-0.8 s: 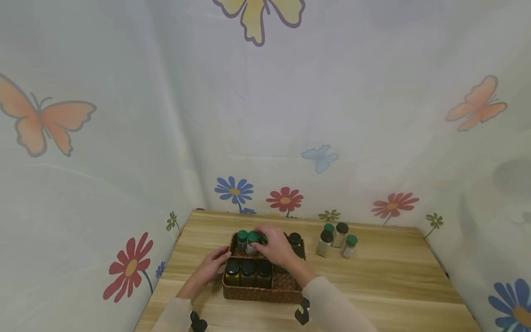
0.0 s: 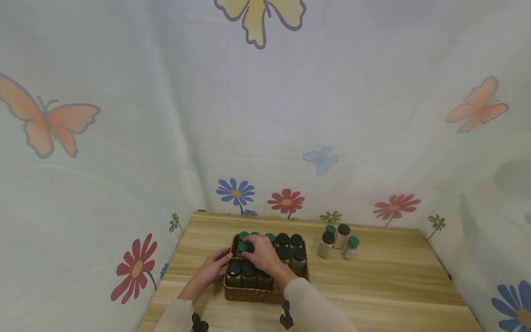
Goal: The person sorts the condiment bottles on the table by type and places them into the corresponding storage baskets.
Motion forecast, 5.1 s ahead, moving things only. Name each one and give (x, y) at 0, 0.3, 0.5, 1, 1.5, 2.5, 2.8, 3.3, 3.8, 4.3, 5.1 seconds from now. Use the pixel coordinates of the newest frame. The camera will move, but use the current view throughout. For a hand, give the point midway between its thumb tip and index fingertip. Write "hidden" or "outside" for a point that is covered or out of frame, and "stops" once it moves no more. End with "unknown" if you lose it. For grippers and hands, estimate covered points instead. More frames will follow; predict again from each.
black-capped spice jar: (325, 244) (325, 244) (325, 244) (325, 244) (325, 244) (325, 246) (325, 246) (326, 245) (314, 247) (288, 271) (283, 277)
right hand: (238, 245) (238, 247) (237, 246) (272, 227) (319, 226) (319, 238) (320, 238) (320, 236) (306, 239) (282, 260) (275, 269)

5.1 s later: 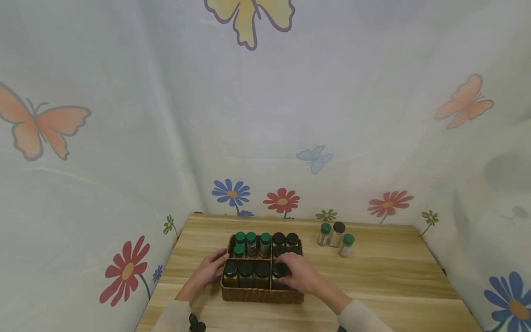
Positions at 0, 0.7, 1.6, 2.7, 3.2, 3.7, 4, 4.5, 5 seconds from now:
small green-capped spice bottle: (346, 245) (346, 245) (346, 245) (338, 244) (304, 235) (266, 242) (259, 246) (254, 251) (251, 252)
right hand: (271, 268) (300, 243) (339, 234) (332, 235) (299, 227) (263, 233) (253, 239) (248, 246) (246, 248)

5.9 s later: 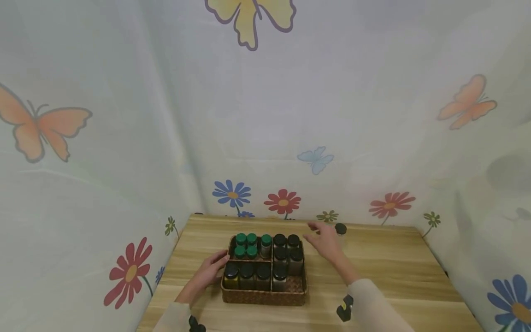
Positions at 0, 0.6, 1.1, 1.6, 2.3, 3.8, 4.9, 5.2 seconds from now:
small green-capped spice bottle: (325, 235) (325, 235) (324, 238) (324, 243) (317, 230) (267, 251) stops
right hand: (299, 228) (315, 227) (316, 229) (318, 236) (309, 223) (260, 247) (278, 238) (310, 226)

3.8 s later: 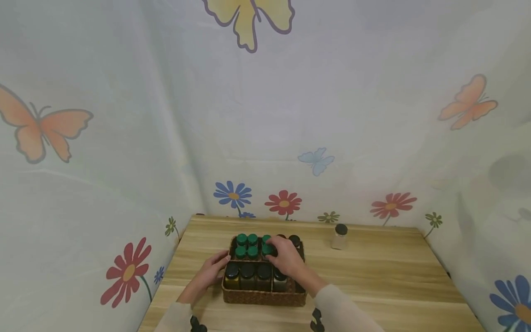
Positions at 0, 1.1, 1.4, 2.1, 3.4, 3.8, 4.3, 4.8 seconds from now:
black-capped spice jar: (339, 236) (339, 236) (339, 236) (339, 236) (335, 246) (335, 246) (327, 245) (308, 257)
right hand: (260, 248) (279, 239) (311, 227) (333, 230) (330, 238) (330, 238) (320, 237) (301, 251)

